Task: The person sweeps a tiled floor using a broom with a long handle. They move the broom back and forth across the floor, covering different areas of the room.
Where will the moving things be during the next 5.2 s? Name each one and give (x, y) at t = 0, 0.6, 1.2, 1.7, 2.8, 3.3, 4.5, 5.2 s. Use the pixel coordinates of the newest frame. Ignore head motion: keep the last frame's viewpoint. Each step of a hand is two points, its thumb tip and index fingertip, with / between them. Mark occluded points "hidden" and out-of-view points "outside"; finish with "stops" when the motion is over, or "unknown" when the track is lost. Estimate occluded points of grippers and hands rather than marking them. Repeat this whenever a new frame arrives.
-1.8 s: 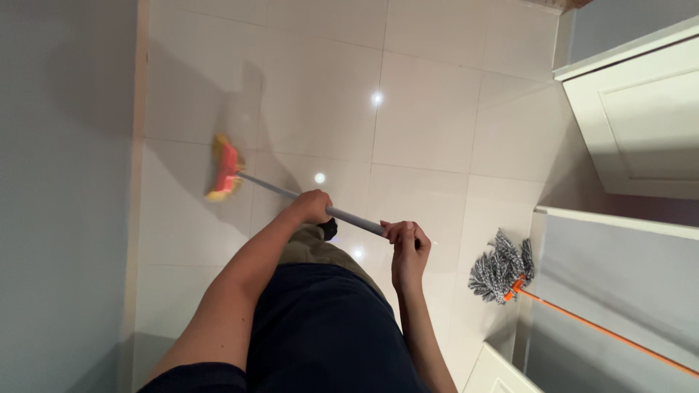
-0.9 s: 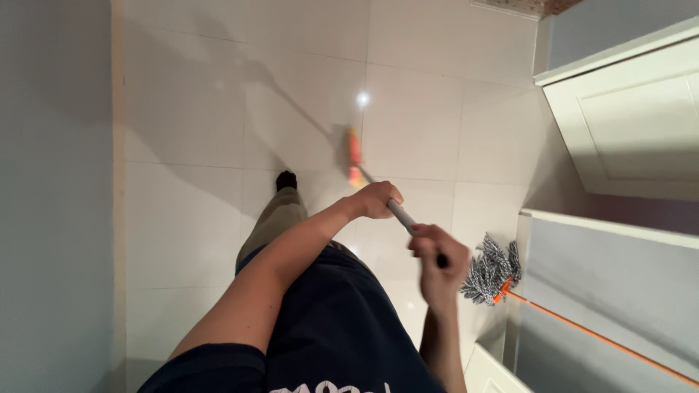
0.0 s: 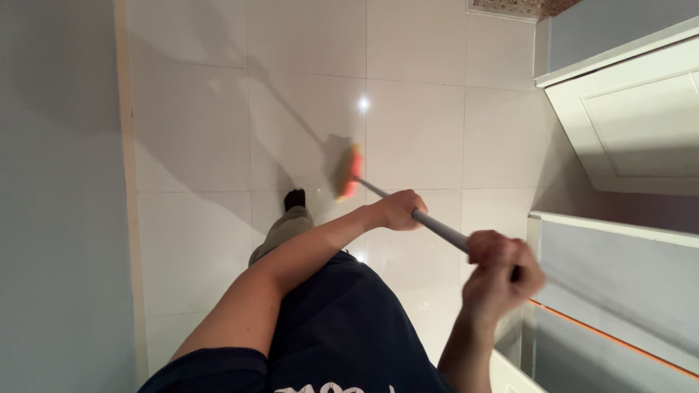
red and yellow broom with gray handle: (381, 193) (330, 164) (363, 133) (362, 93) (413, 11) (306, 1) outside outside
left hand: (416, 221)/(406, 218) (370, 196)/(362, 197) (403, 176)/(392, 174) (393, 145)/(385, 141) (432, 77)/(413, 71) (345, 57)/(343, 59) (343, 31)/(339, 31) outside
right hand: (511, 242)/(489, 268) (457, 198)/(440, 224) (507, 175)/(484, 210) (444, 106)/(436, 133) outside/(432, 21) outside/(427, 2) outside outside

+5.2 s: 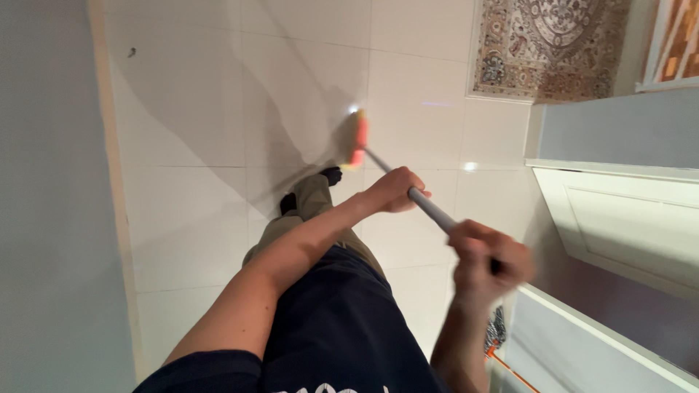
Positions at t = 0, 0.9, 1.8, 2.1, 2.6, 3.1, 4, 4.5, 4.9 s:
red and yellow broom with gray handle: (386, 167) (320, 156) (359, 117) (314, 112) (432, 63) (379, 24) outside outside outside
left hand: (425, 196)/(402, 197) (364, 179)/(359, 183) (390, 151)/(383, 154) (348, 142)/(347, 144) (450, 112)/(433, 111) (407, 80)/(397, 81) (427, 58)/(414, 55) (377, 41)/(369, 44) (347, 43)/(342, 46)
right hand: (472, 234)/(472, 263) (486, 183)/(470, 212) (518, 136)/(498, 168) (461, 120)/(445, 145) (555, 80)/(539, 119) (520, 15)/(499, 53) outside outside outside

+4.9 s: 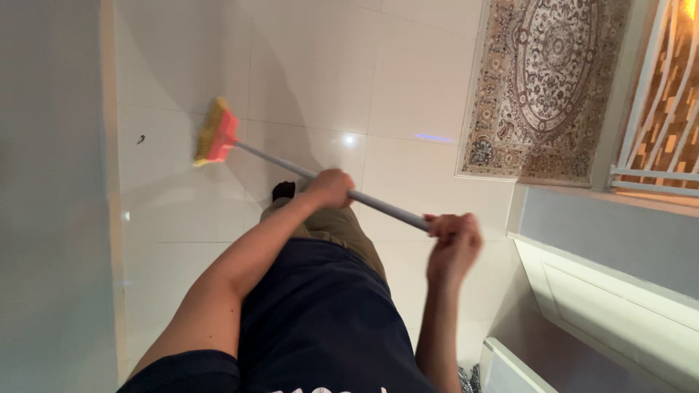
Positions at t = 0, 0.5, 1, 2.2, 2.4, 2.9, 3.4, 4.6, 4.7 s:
red and yellow broom with gray handle: (305, 172) (414, 131) (321, 122) (377, 44) (306, 38) (416, 10) outside outside outside
left hand: (347, 198)/(343, 198) (431, 169)/(412, 167) (352, 147)/(350, 151) (408, 90)/(402, 94) (343, 81)/(342, 87) (453, 73)/(438, 72) (421, 71)/(414, 69) (435, 31)/(423, 28) (430, 33)/(420, 30)
right hand: (474, 214)/(453, 234) (451, 180)/(445, 194) (461, 127)/(449, 148) (553, 51)/(529, 75) (458, 38)/(442, 62) outside/(631, 6) outside outside outside

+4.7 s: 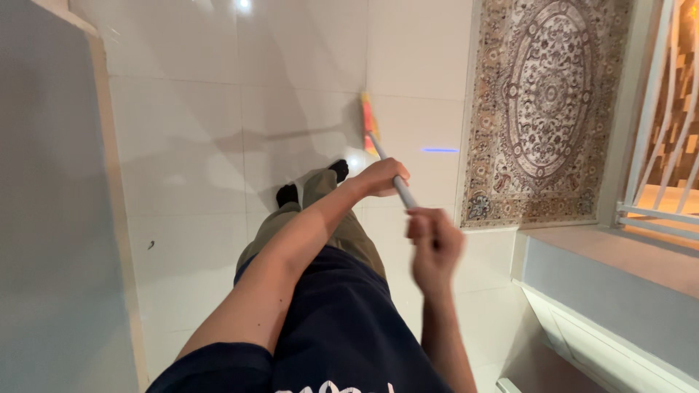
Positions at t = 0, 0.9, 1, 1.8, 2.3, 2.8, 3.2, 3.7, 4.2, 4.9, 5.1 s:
red and yellow broom with gray handle: (382, 154) (362, 152) (381, 141) (265, 99) (404, 11) (374, 10) (312, 20) outside outside outside outside
left hand: (401, 186)/(391, 184) (404, 179)/(394, 181) (411, 171)/(399, 173) (311, 129)/(310, 130) (440, 68)/(435, 73) (414, 61)/(407, 63) (353, 64)/(345, 66) (452, 25)/(431, 25) (369, 1)/(358, 4) outside outside
right hand: (419, 213)/(409, 214) (485, 218)/(469, 230) (421, 199)/(419, 211) (407, 96)/(403, 95) (558, 10)/(549, 15) outside (474, 25)/(475, 21) outside outside outside outside

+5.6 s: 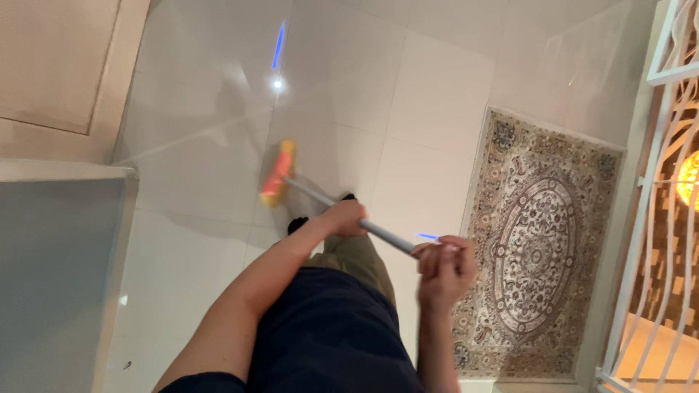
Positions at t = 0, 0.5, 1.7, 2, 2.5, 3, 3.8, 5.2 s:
red and yellow broom with gray handle: (327, 201) (363, 165) (380, 119) (455, 93) (408, 61) (369, 36) outside outside
left hand: (363, 232)/(357, 229) (397, 196)/(392, 198) (407, 150)/(404, 151) (470, 144)/(465, 144) (435, 113)/(428, 116) (414, 81)/(403, 87) (463, 21)/(459, 23) outside
right hand: (447, 241)/(436, 242) (537, 208)/(524, 203) (544, 136)/(536, 136) (605, 95)/(593, 96) (564, 39)/(547, 39) (561, 9)/(548, 28) outside outside

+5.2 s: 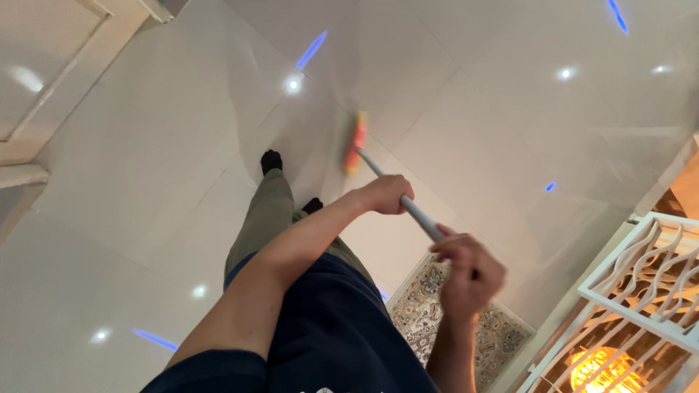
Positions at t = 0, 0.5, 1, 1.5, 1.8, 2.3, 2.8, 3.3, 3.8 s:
red and yellow broom with gray handle: (378, 171) (280, 134) (379, 136) (270, 81) (220, 61) outside outside outside outside
left hand: (400, 205)/(396, 207) (325, 164)/(323, 162) (417, 169)/(400, 172) (328, 120)/(324, 122) (289, 96)/(287, 96) outside/(375, 3) outside outside outside
right hand: (465, 242)/(440, 256) (440, 181)/(423, 197) (414, 160)/(401, 161) (423, 91)/(404, 121) (391, 57)/(374, 82) outside outside outside outside

